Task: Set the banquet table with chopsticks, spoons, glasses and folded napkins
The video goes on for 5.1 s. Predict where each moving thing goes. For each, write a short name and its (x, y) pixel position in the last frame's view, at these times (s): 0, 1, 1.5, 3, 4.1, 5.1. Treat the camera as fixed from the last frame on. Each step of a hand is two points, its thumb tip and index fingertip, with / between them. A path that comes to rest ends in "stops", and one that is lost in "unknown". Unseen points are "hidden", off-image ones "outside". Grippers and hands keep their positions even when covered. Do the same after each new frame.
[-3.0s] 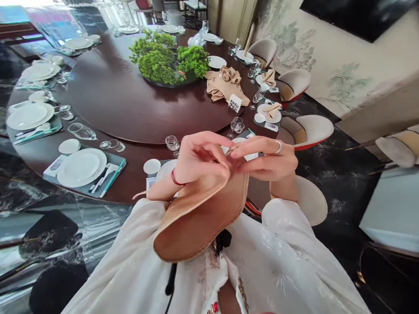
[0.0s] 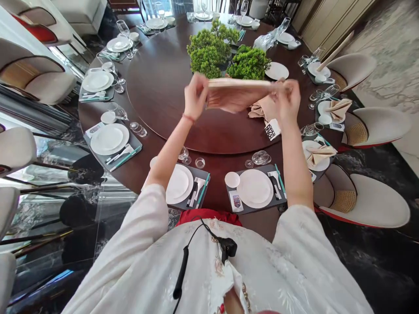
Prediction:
beige cloth napkin: (239, 93) (224, 139) (220, 137) (221, 131) (221, 131) (220, 138)
right hand: (281, 76)/(272, 83) (238, 163)/(236, 163) (240, 162)/(237, 163) (239, 149)/(239, 151) (241, 139)/(241, 141) (237, 145)/(238, 148)

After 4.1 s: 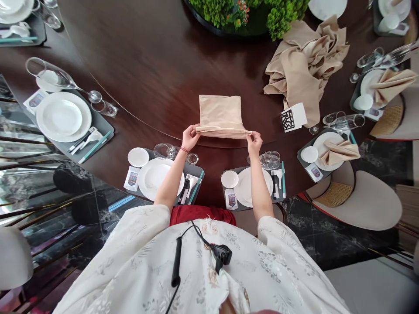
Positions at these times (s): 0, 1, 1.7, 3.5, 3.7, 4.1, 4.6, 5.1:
beige cloth napkin: (221, 119) (219, 129) (218, 133) (228, 149) (225, 139) (223, 136) (214, 135) (219, 139)
left hand: (202, 132)/(199, 132) (200, 130)/(196, 132) (207, 136)/(201, 137) (221, 142)/(222, 141) (219, 134)/(220, 134) (221, 132)/(222, 129) (220, 127)/(217, 129) (221, 128)/(223, 130)
right hand: (246, 133)/(246, 134) (240, 141)/(241, 143) (234, 144)/(235, 144) (228, 137)/(223, 138) (237, 131)/(230, 135) (227, 142)/(230, 140) (217, 144)/(211, 142) (227, 151)/(227, 147)

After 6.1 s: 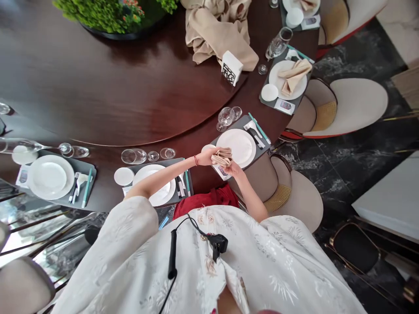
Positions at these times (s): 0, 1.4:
beige cloth napkin: (222, 158) (236, 150)
left hand: (221, 164)/(227, 151) (205, 173)/(208, 161)
right hand: (220, 159)/(219, 159) (244, 158)/(245, 151)

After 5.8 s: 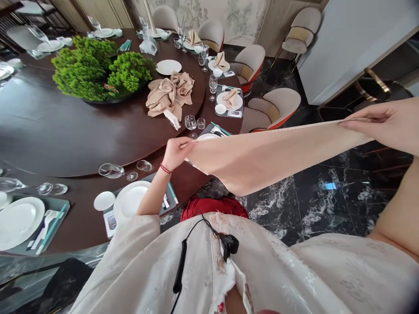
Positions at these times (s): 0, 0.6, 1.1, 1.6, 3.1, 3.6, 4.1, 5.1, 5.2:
beige cloth napkin: (262, 159) (308, 128) (286, 119) (235, 87) (179, 34) (173, 86) (176, 104) stops
left hand: (196, 143)/(196, 145) (296, 101)/(280, 111) (292, 79)/(287, 85) (243, 67)/(239, 66) (145, 28)/(146, 36) (154, 77)/(144, 75) unknown

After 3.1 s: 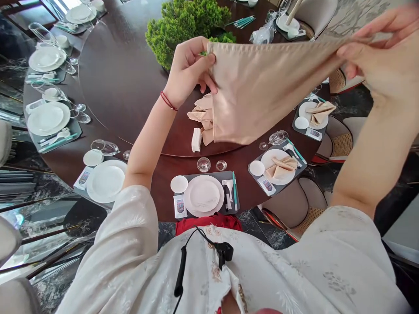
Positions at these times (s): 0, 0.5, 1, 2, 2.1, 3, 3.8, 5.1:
beige cloth napkin: (262, 87) (230, 109) (225, 120) (225, 119) (226, 119) (222, 121) (227, 122) (225, 137)
left hand: (215, 54)/(212, 63) (218, 87)/(212, 77) unknown
right hand: (333, 50)/(335, 41) (240, 72)/(242, 70) (250, 149)/(248, 143) (239, 148)/(233, 147) (240, 148)/(235, 146) (239, 142)/(238, 145) (244, 140)/(244, 140) (238, 150)/(238, 151)

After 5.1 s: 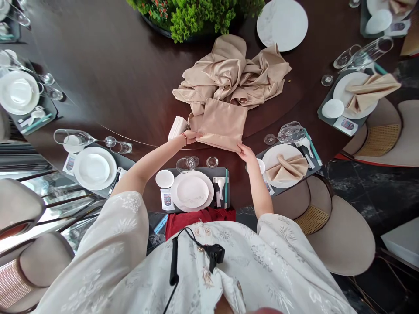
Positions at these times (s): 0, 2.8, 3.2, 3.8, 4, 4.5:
beige cloth napkin: (221, 125) (232, 137) (219, 132) (214, 134) (213, 134) (223, 137)
left hand: (206, 136)/(201, 133) (225, 130)/(227, 130) (217, 126)/(214, 123) (216, 135)/(215, 133) (219, 126)/(218, 127) (222, 127)/(225, 126)
right hand: (236, 142)/(236, 143) (235, 125)/(233, 128) (224, 137)/(228, 136) (218, 141)/(213, 142) (217, 142)/(210, 137) (229, 140)/(229, 144)

